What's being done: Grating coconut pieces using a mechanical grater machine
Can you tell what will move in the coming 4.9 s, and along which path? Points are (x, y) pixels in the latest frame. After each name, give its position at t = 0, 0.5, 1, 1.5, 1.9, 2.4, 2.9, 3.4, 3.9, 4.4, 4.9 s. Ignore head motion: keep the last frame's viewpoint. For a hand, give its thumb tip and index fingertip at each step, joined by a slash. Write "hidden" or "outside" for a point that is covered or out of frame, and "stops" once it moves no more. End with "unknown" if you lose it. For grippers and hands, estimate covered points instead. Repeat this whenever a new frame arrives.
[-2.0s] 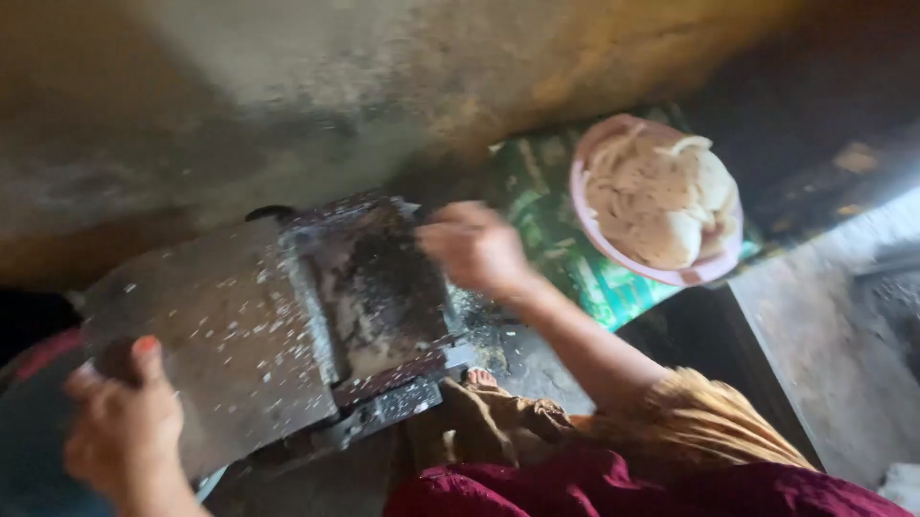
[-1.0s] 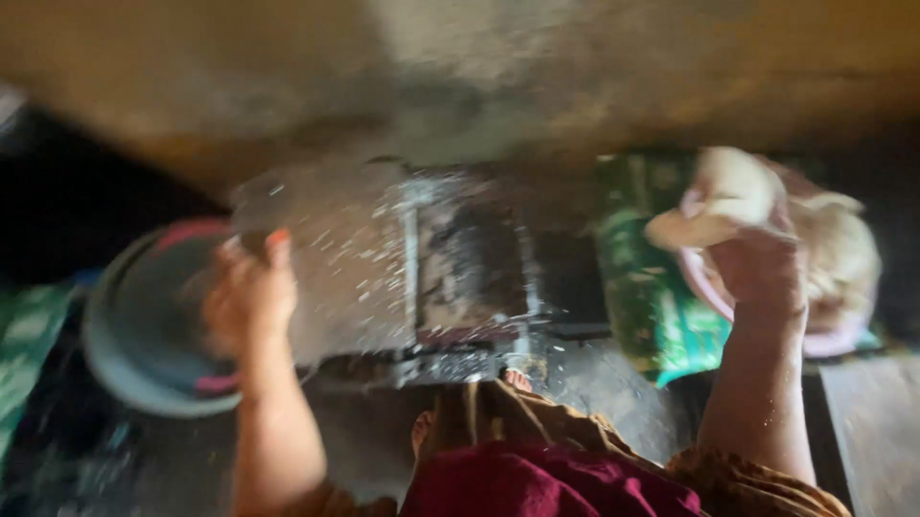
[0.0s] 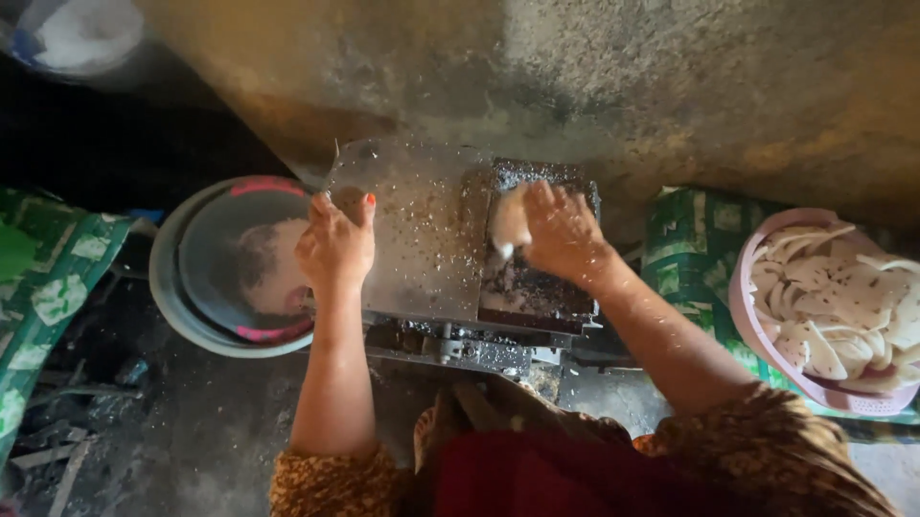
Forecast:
white coconut pieces: (509, 221) (501, 238) (501, 233) (500, 244) (512, 246) (509, 233) (506, 224) (500, 234) (518, 248) (493, 264) (499, 263)
right hand: (523, 238)/(523, 191) (509, 230)/(509, 219) (512, 224)/(513, 213) (506, 233)/(511, 211) (515, 262)/(517, 217) (510, 272)/(519, 219) (503, 271)/(512, 223) (505, 276)/(513, 252) (529, 272)/(519, 246) (500, 281)/(504, 263) (529, 275)/(526, 274)

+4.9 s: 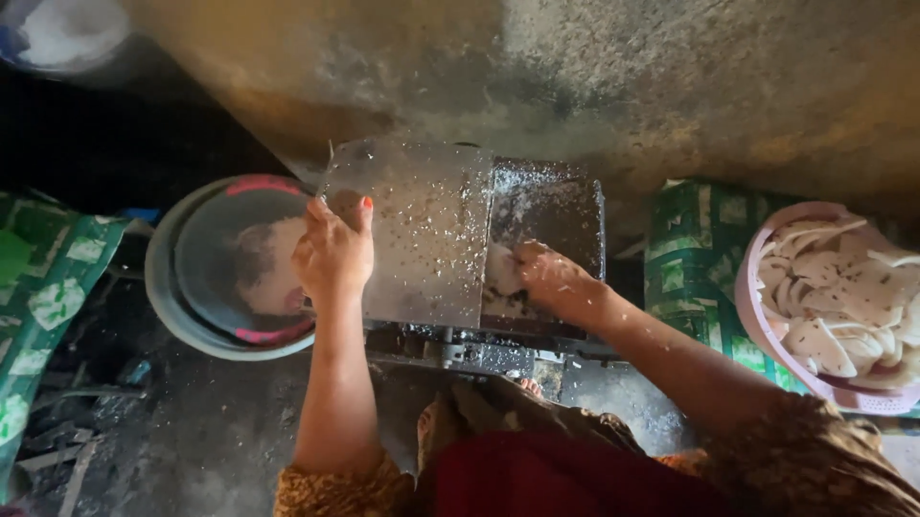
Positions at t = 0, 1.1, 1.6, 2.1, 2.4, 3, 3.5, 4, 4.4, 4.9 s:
round white coconut piece: hidden (879, 333) (860, 345) (803, 231) (534, 246) (500, 233) (508, 238) (500, 248) stops
right hand: (534, 278)/(531, 276) (697, 263)/(697, 259) (865, 351)/outside (839, 227)/(784, 217) (541, 242)/(535, 207) (503, 248)/(506, 216) (496, 236)/(506, 216) (504, 258)/(504, 238) (517, 271)/(505, 246) (525, 267)/(521, 237)

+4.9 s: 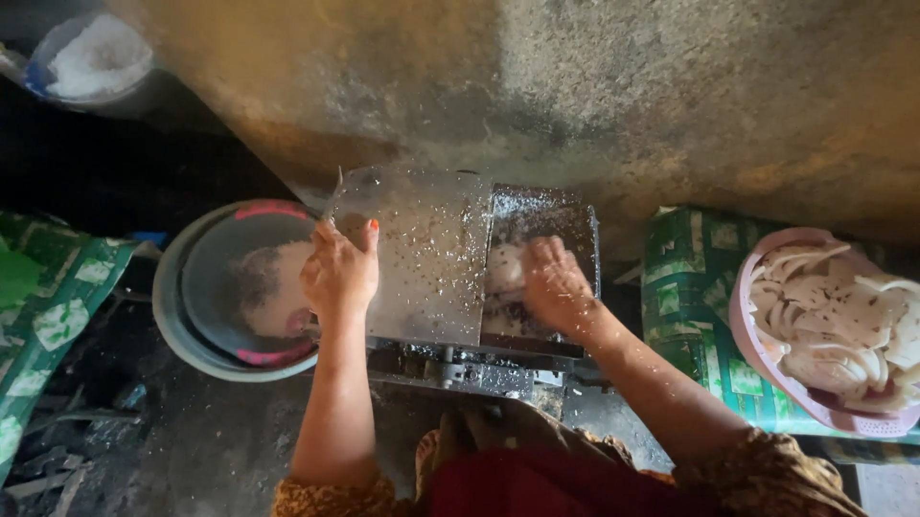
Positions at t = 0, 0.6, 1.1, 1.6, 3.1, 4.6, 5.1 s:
white coconut pieces: hidden hidden hidden hidden (824, 309) (507, 268) (499, 282)
right hand: (525, 287)/(521, 257) (505, 293)/(518, 273) (502, 277)/(505, 271) (512, 274)/(511, 260) (776, 323)/(792, 279) (537, 282)/(515, 264) (524, 292)/(513, 275)

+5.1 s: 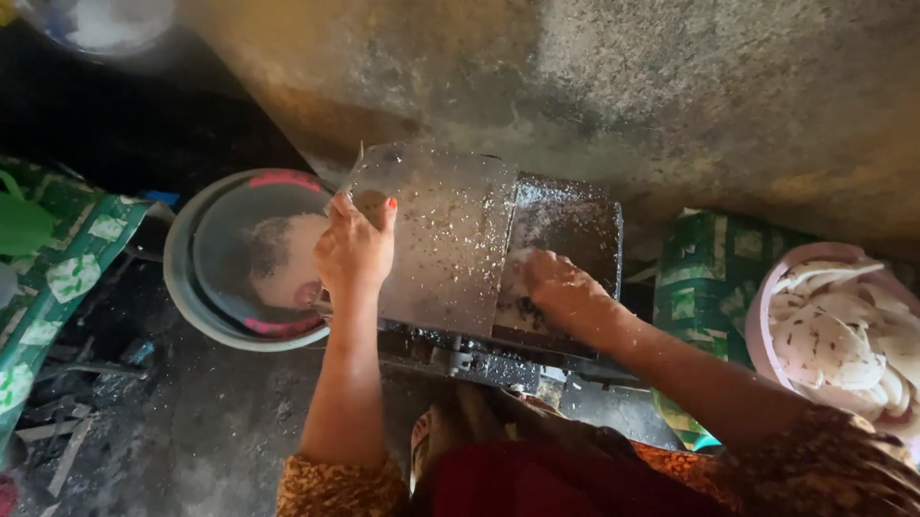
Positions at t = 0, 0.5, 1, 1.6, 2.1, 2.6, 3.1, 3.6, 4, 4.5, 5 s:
white coconut pieces: hidden hidden hidden hidden hidden hidden (911, 323) (551, 237) (514, 246) stops
left hand: (392, 202)/(345, 204) (390, 203)/(349, 206) (391, 199)/(348, 203) (394, 207)/(351, 212) (400, 209)/(356, 210) (366, 208)/(328, 211) (382, 201)/(331, 216) (386, 200)/(344, 199) stops
right hand: (543, 285)/(533, 267) (537, 271)/(536, 259) (521, 269)/(528, 266) (531, 272)/(532, 249) (516, 258)/(513, 244) (858, 283)/(854, 289) (890, 351)/outside (563, 266)/(562, 217) (512, 264)/(521, 238) (521, 278)/(533, 241) (517, 264)/(524, 251)

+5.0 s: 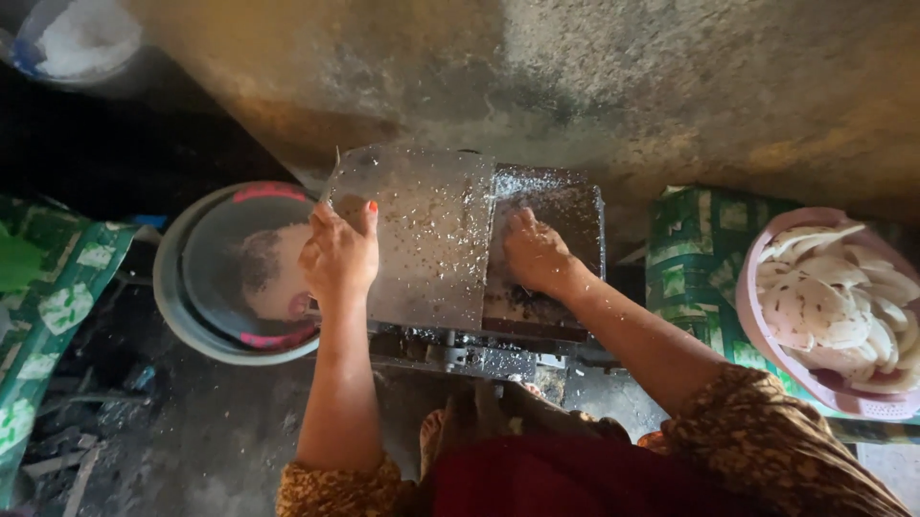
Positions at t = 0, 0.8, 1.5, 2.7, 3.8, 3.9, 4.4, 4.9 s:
white coconut pieces: hidden hidden hidden hidden (527, 251) (510, 263) (496, 250) (494, 245)
left hand: (369, 204)/(329, 213) (371, 203)/(332, 213) (372, 203)/(329, 209) (352, 211)/(308, 222) (359, 209)/(315, 211) (363, 209)/(317, 214) stops
right hand: (508, 259)/(515, 245) (516, 258)/(525, 246) (510, 232)/(520, 232) (852, 280)/(862, 266) (550, 259)/(536, 241) (533, 278)/(513, 254) (510, 270)/(508, 254) (499, 261)/(499, 243)

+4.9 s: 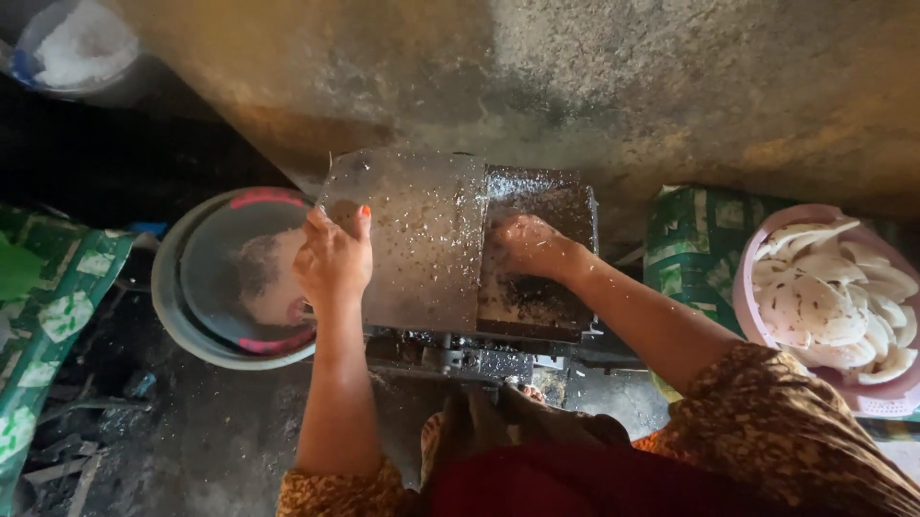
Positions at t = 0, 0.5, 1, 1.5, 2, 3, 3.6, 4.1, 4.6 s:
speckled white coconut piece: (808, 310) (808, 310) (808, 310) (808, 310) (814, 297) (506, 233) (500, 234) (496, 246) (499, 236)
right hand: (502, 262)/(503, 244) (510, 266)/(509, 253) (501, 252)/(508, 245) (489, 235)/(491, 230) (781, 304)/(851, 276) (508, 267)/(507, 234) (494, 247)/(492, 225) (497, 265)/(498, 239) (493, 269)/(497, 253)

